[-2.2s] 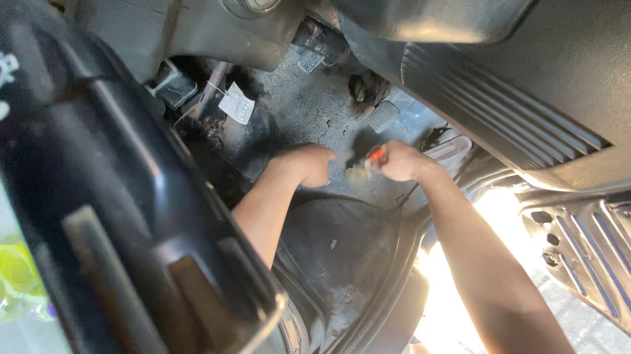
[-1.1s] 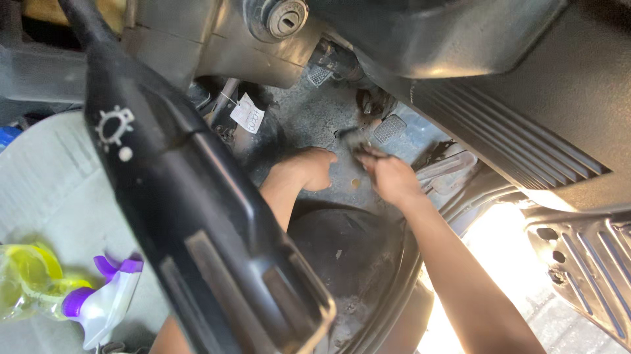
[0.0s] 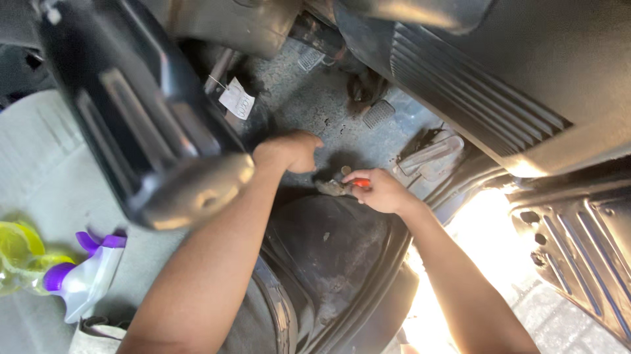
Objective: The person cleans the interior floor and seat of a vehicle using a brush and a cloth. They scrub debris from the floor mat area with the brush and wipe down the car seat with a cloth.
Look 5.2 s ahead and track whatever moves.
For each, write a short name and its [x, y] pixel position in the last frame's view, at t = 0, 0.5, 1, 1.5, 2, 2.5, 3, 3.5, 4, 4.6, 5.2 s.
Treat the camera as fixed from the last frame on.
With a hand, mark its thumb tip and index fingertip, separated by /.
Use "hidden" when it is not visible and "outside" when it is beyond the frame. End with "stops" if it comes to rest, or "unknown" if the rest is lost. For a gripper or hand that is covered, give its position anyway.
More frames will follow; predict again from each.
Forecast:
small brush with red-orange handle: [348, 185] [365, 181] [367, 181] [372, 182] [373, 176] [360, 184] [370, 182] [365, 183] [353, 189] [358, 184] [384, 173]
left hand: [311, 169]/[320, 143] [302, 168]/[311, 148] [299, 172]/[310, 147] [299, 170]/[308, 146] [306, 173]/[315, 149] [306, 168]/[317, 146] [308, 170]/[319, 146] [305, 170]/[315, 146] [303, 170]/[313, 147] [286, 171]/[285, 147] [297, 242]/[297, 222]
right hand: [357, 191]/[347, 185] [367, 183]/[365, 180] [365, 184]/[367, 175] [369, 186]/[373, 174] [378, 178]/[378, 171] [363, 187]/[362, 178] [376, 185]/[370, 175] [370, 188]/[367, 179] [363, 201]/[352, 191] [372, 197]/[352, 183] [383, 176]/[388, 167]

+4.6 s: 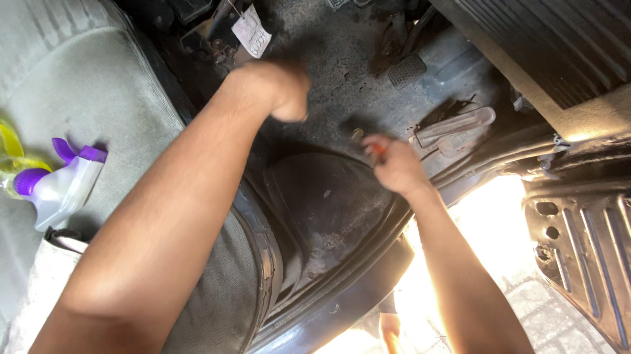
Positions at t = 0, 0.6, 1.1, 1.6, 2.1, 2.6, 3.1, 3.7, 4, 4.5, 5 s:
small brush with red-orange handle: [372, 148] [402, 141] [370, 152] [386, 163] [401, 172] [441, 157] [378, 171] [413, 153] [376, 126] [388, 132] [349, 124]
left hand: [298, 117]/[301, 92] [297, 195]/[300, 176] [297, 197]/[309, 181] [299, 185]/[309, 167] [304, 181]/[314, 157] [304, 184]/[313, 160] [303, 182]/[312, 156] [305, 178]/[314, 152] [305, 175]/[314, 150] [305, 172]/[314, 145] [306, 169]/[314, 143]
right hand: [384, 164]/[365, 146] [401, 144]/[408, 135] [375, 167]/[371, 151] [383, 169]/[386, 168] [398, 173]/[400, 170] [429, 160]/[432, 150] [379, 176]/[377, 169] [397, 151]/[406, 160] [374, 122]/[386, 131] [383, 130]/[376, 129] [354, 121]/[352, 120]

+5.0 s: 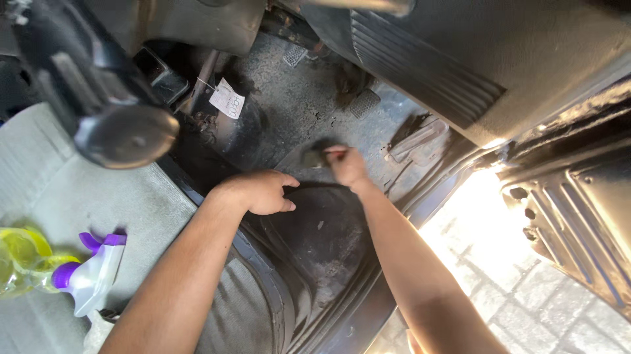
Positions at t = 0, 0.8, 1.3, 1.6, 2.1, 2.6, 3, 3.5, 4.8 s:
small brush with red-orange handle: [325, 156] [363, 163] [373, 154] [403, 114] [393, 128] [383, 141] [386, 129] [390, 113] [404, 82]
left hand: [293, 207]/[296, 182] [295, 207]/[298, 182] [294, 206]/[297, 179] [295, 204]/[299, 179] [296, 204]/[300, 178] [298, 202]/[303, 175] [298, 204]/[302, 177] [297, 205]/[301, 176] [301, 203]/[309, 170]
right hand: [329, 153]/[327, 152] [367, 169]/[361, 166] [372, 159]/[367, 150] [391, 133]/[394, 122] [410, 94]/[412, 87] [399, 156]/[385, 147] [403, 85]/[407, 66] [404, 133]/[386, 116] [400, 105]/[397, 91]

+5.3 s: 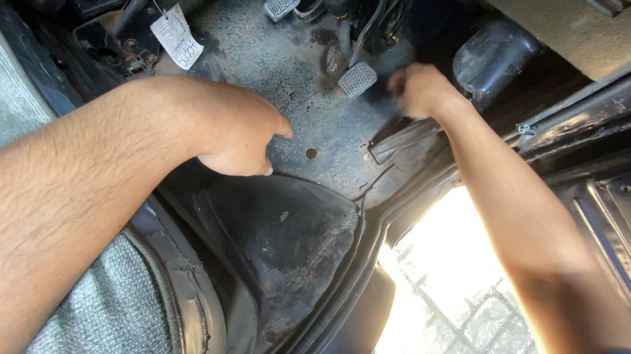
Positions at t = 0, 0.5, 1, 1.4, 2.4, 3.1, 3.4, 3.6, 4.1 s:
small brush with red-orange handle: [396, 87] [355, 139] [359, 152] [363, 148] [383, 98] [386, 81] [355, 144] [371, 106] [319, 140]
left hand: [264, 169]/[286, 127] [264, 170]/[282, 132] [254, 170]/[255, 160] [246, 169]/[244, 169] [267, 214]/[280, 180] [282, 234]/[304, 194] [288, 241]/[314, 198] [293, 244]/[319, 201] [278, 227]/[276, 208]
right hand: [409, 101]/[396, 89] [364, 141]/[347, 140] [365, 161]/[349, 156] [366, 162]/[359, 151] [390, 116]/[391, 107] [387, 95]/[389, 88] [372, 155]/[356, 146] [379, 135]/[369, 125] [341, 160]/[335, 156]

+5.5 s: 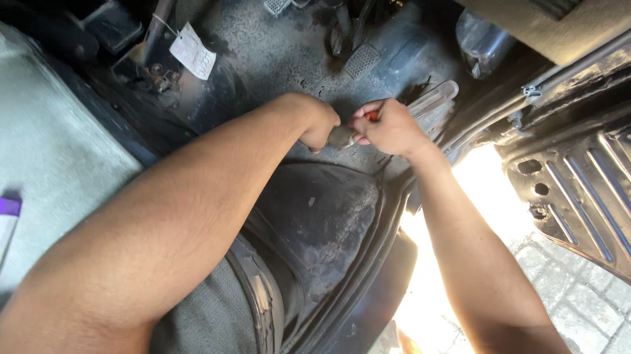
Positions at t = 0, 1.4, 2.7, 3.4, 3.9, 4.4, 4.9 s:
small brush with red-orange handle: [355, 128] [348, 119] [347, 114] [329, 138] [353, 148] [449, 127] [454, 129]
left hand: [312, 155]/[329, 132] [307, 142]/[318, 131] [303, 130]/[317, 117] [302, 128]/[320, 114] [308, 129]/[329, 114] [312, 134]/[332, 112] [310, 131]/[329, 108]
right hand: [352, 124]/[350, 128] [355, 121]/[345, 118] [349, 132]/[340, 124] [341, 138]/[326, 133] [358, 150]/[346, 142] [424, 149]/[438, 136] [434, 141]/[442, 140]

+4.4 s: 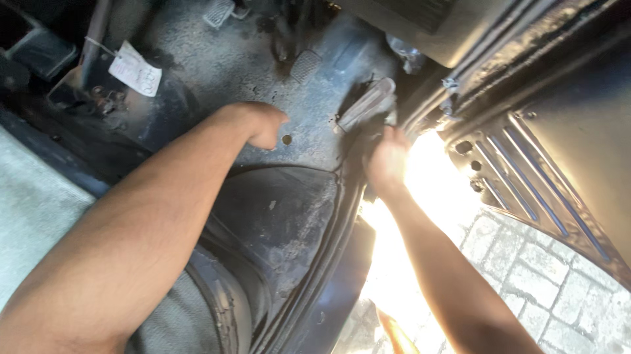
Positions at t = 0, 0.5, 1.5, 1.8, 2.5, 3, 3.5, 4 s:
small brush with red-orange handle: [389, 122] [394, 123] [371, 147] [378, 131] [357, 148] [337, 132] [306, 139] [277, 146]
left hand: [265, 143]/[283, 120] [263, 140]/[279, 116] [265, 144]/[278, 118] [266, 142]/[279, 118] [259, 137]/[272, 118] [250, 134]/[269, 115] [255, 142]/[265, 119] [252, 138]/[262, 118]
right hand: [371, 144]/[382, 131] [379, 136]/[385, 134] [379, 165]/[371, 148] [387, 169]/[391, 171] [344, 175]/[342, 176] [320, 158]/[328, 155] [286, 164]/[290, 158] [283, 146]/[277, 140]

